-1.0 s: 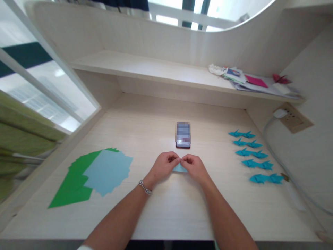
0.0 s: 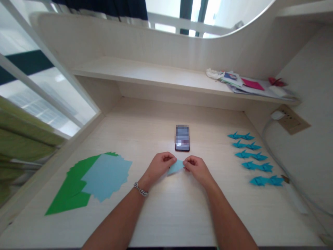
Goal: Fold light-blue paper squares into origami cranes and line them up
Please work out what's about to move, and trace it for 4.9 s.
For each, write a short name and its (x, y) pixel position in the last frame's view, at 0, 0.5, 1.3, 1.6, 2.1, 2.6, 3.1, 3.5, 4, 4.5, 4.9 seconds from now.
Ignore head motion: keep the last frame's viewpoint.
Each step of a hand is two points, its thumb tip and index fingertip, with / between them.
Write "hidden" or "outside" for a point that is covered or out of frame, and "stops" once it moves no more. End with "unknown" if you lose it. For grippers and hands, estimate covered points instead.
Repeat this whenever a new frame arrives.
light-blue folded paper: (176, 167) (181, 175) (180, 163) (180, 164) (181, 160) (180, 159) (181, 157) (183, 160) (183, 161) (183, 163) (184, 164)
left hand: (178, 160)/(177, 163) (176, 171)/(179, 174) (182, 166)/(181, 158) (182, 170)/(182, 162) (183, 168)/(181, 161) (182, 168)/(180, 160) (182, 165)/(180, 155) (183, 168)/(185, 157) (184, 171)/(186, 158) (181, 159)/(182, 159) (181, 162)/(183, 159)
right hand: (183, 163)/(184, 166) (185, 166)/(185, 169) (186, 160)/(186, 158) (185, 159)/(186, 157) (186, 156)/(187, 153) (181, 163)/(180, 159) (184, 161)/(182, 157) (185, 161)/(182, 158) (184, 162)/(182, 159) (185, 163)/(182, 159) (184, 162)/(184, 154)

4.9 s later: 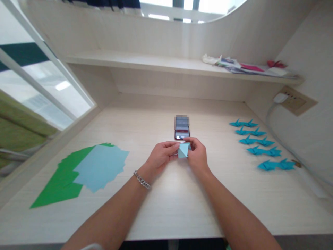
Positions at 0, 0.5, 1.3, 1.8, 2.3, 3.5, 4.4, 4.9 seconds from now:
light-blue folded paper: (183, 150) (181, 146) (184, 143) (184, 143) (183, 147) (182, 151) stops
left hand: (180, 146)/(182, 144) (177, 143)/(178, 143) (180, 147)/(179, 144) (183, 149)/(183, 152) (184, 151)/(184, 153) (184, 150)/(182, 149) (181, 146)/(181, 150) (184, 152)/(182, 153)
right hand: (183, 148)/(184, 140) (180, 146)/(184, 141) (186, 143)/(190, 137) (187, 141)/(190, 135) (185, 144)/(188, 137) (184, 145)/(185, 140) (184, 145)/(185, 142) (186, 144)/(188, 141)

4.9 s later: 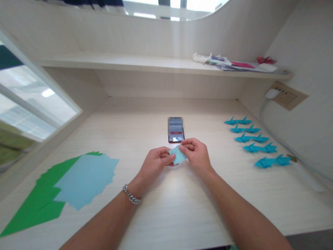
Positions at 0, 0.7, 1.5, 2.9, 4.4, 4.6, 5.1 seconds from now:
light-blue folded paper: (178, 155) (174, 152) (172, 148) (173, 151) (170, 156) (172, 155) (174, 160)
left hand: (178, 156)/(176, 157) (176, 153)/(176, 155) (174, 150)/(173, 151) (178, 155)/(176, 155) (170, 149)/(169, 150) (169, 147)/(169, 150) (174, 155)/(174, 154)
right hand: (180, 147)/(182, 144) (177, 151)/(179, 143) (174, 153)/(177, 146) (175, 150)/(179, 153) (175, 151)/(177, 153) (176, 151)/(179, 153) (175, 154)/(177, 154)

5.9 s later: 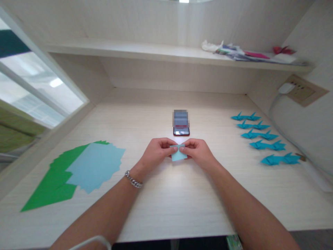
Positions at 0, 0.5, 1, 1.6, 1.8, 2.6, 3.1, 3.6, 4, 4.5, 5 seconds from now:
right hand: (179, 149)/(181, 149) (180, 150)/(179, 146) (183, 143)/(179, 147) (181, 150)/(179, 147) (180, 150)/(180, 147) (178, 150)/(178, 148) (178, 151)/(178, 148) stops

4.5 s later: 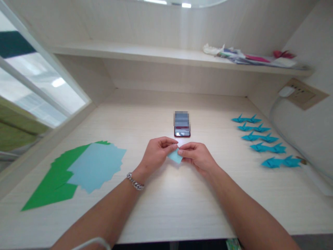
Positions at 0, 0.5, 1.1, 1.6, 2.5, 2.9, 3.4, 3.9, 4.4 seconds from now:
left hand: (179, 147)/(179, 144) (180, 147)/(179, 145) (180, 150)/(179, 143) (178, 147)/(178, 144) (180, 149)/(178, 143) (179, 148)/(175, 140) (177, 145)/(170, 139) (177, 144)/(175, 139) (175, 144)/(170, 138)
right hand: (179, 153)/(180, 150) (178, 154)/(181, 151) (178, 156)/(180, 152) (177, 156)/(180, 152) (178, 154)/(179, 157) stops

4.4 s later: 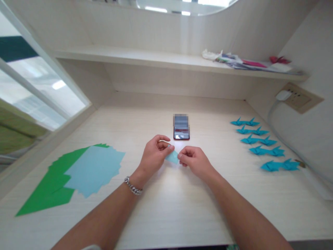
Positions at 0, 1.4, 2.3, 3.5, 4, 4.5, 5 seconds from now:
light-blue folded paper: (173, 156) (178, 153) (178, 155) (180, 156) stops
left hand: (175, 147)/(169, 141) (182, 155)/(180, 155) (182, 153)/(182, 150) (181, 155)/(182, 155) (182, 155)/(182, 155) stops
right hand: (178, 156)/(179, 160) (182, 153)/(185, 152) (183, 154)/(184, 152) (186, 151)/(187, 148) (186, 152)/(187, 148) (186, 151)/(185, 148) (185, 150)/(184, 150)

